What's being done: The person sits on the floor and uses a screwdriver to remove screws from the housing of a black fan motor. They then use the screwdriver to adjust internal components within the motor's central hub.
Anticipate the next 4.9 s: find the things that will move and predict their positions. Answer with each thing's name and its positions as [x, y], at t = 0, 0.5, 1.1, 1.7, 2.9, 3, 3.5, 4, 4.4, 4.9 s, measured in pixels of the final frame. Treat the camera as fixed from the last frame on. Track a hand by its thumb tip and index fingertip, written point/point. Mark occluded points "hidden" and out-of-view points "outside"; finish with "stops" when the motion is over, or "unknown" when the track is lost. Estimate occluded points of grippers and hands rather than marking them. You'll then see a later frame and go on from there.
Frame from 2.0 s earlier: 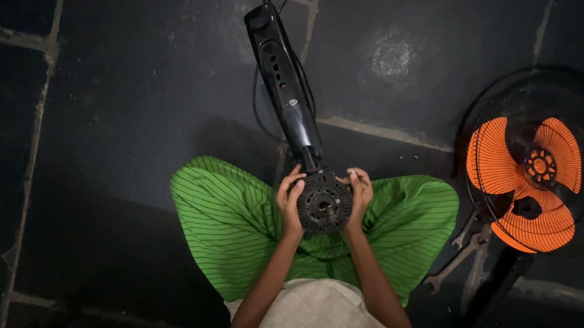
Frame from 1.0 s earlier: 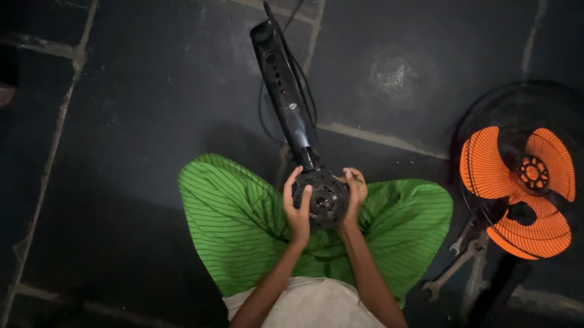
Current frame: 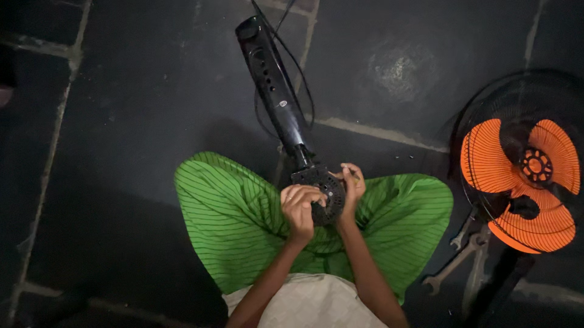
yellow-handled screwdriver: hidden hidden hidden [364, 210] [361, 215] [360, 214] [359, 214] [369, 221] [387, 214] [352, 222]
left hand: [305, 198]/[322, 199] [321, 200]/[327, 200] [323, 200]/[326, 202] [323, 200]/[327, 201] [307, 204]/[329, 198] [306, 204]/[329, 197] [306, 202]/[329, 196] [307, 201]/[331, 196] [307, 199]/[329, 194] [293, 201]/[329, 194]
right hand: [347, 170]/[344, 166] [347, 170]/[344, 166] [348, 171]/[346, 167] [349, 203]/[350, 196] [335, 218]/[334, 213] [336, 216]/[335, 213] [336, 217]/[334, 214] [346, 219]/[340, 211] [396, 227]/[401, 212] [360, 231]/[363, 220]

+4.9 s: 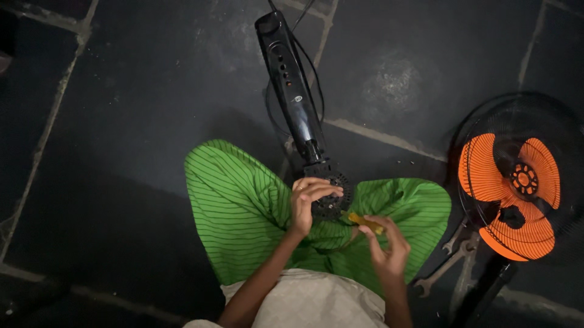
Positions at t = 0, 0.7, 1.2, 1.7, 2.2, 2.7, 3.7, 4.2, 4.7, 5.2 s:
right hand: [365, 228]/[369, 217] [359, 229]/[363, 217] [358, 230]/[360, 218] [351, 234]/[351, 222] [356, 221]/[356, 212] [357, 220]/[361, 212] [369, 228]/[370, 215] [362, 226]/[364, 216] [360, 224]/[363, 214] [363, 234]/[349, 224]

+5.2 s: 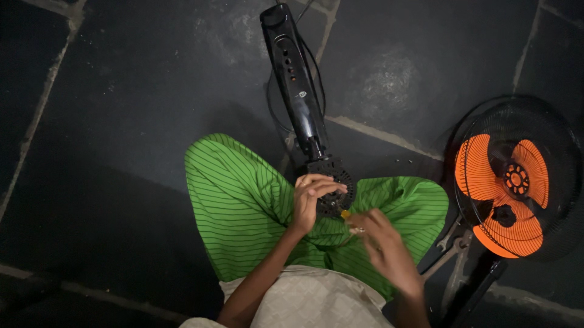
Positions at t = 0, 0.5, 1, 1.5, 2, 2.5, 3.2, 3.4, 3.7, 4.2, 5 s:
right hand: [362, 232]/[349, 222] [357, 223]/[367, 208] [368, 226]/[358, 215] [375, 227]/[362, 214] [363, 219]/[365, 203] [366, 223]/[361, 211] [364, 219]/[368, 204] [359, 226]/[360, 212] [364, 226]/[360, 213] [357, 222]/[359, 209] [363, 220]/[366, 207]

